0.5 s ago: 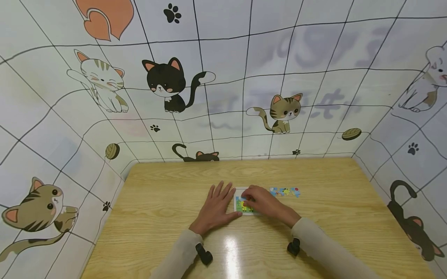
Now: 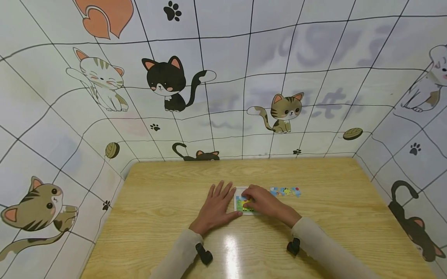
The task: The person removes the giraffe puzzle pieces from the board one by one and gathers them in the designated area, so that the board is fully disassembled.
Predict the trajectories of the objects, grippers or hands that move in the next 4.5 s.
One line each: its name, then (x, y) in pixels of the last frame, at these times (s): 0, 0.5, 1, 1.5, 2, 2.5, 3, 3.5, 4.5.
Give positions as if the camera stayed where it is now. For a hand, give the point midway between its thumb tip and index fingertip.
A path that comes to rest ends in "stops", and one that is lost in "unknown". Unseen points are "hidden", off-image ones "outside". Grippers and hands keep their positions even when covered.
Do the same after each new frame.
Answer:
blue puzzle piece with yellow corner: (239, 198) (239, 199) (239, 199) (240, 199) (242, 197) (252, 193) (268, 192) (275, 198) (276, 201)
right hand: (245, 202) (245, 202) (245, 202) (246, 199) (247, 197) (259, 193) (275, 192) (282, 196) (282, 199)

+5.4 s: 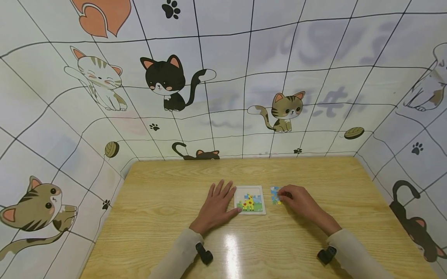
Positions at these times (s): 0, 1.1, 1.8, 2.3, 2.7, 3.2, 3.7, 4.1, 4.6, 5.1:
giraffe neck puzzle piece: (249, 199) (249, 199) (249, 199) (249, 199) (248, 199) (249, 200) (250, 199) (258, 196) (271, 193) (283, 195)
right hand: (281, 198) (260, 199) (252, 199) (251, 200) (251, 200) (253, 196) (255, 195) (263, 192) (277, 189) (288, 188)

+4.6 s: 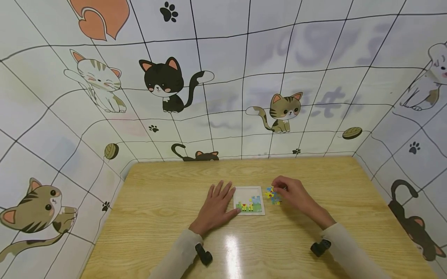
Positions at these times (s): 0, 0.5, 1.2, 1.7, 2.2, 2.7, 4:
giraffe neck puzzle piece: (270, 193) (282, 195) (286, 200) stops
right hand: (276, 189) (287, 189) (290, 192) (289, 194) (288, 195) (288, 195) (266, 199)

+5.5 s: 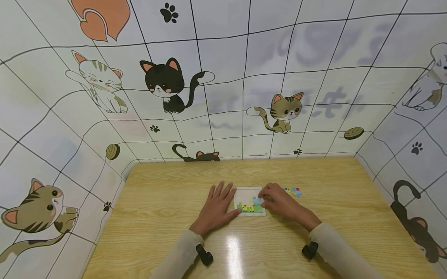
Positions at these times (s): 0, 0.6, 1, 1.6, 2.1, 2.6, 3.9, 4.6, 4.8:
light blue puzzle piece: (258, 201) (257, 200) (261, 198) (279, 196) (290, 196) (297, 197) (299, 201) stops
right hand: (263, 202) (263, 200) (267, 197) (284, 194) (296, 194) (305, 195) (305, 198) (294, 196) (286, 198)

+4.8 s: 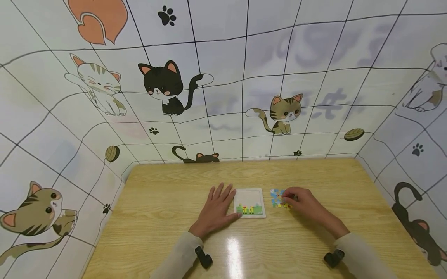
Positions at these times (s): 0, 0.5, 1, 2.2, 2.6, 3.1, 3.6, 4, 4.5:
green grass corner puzzle piece: (240, 209) (240, 209) (240, 209) (240, 210) (240, 210) (241, 210) (245, 207) (245, 208) (256, 206)
right hand: (285, 200) (269, 201) (255, 205) (243, 209) (244, 209) (244, 206) (249, 202) (250, 204) (262, 202)

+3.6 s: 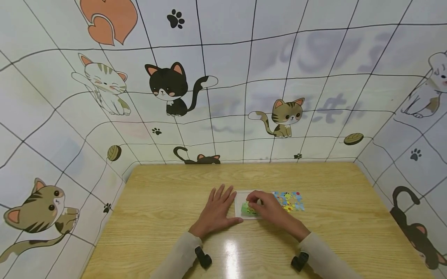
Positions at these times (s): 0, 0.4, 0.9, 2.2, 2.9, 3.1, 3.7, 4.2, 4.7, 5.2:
green grass corner puzzle piece: (246, 208) (246, 210) (257, 207) (278, 215) stops
right hand: (250, 204) (251, 205) (263, 204) (283, 210) (282, 210) (282, 210) (271, 211) (261, 213) (255, 215) (254, 216)

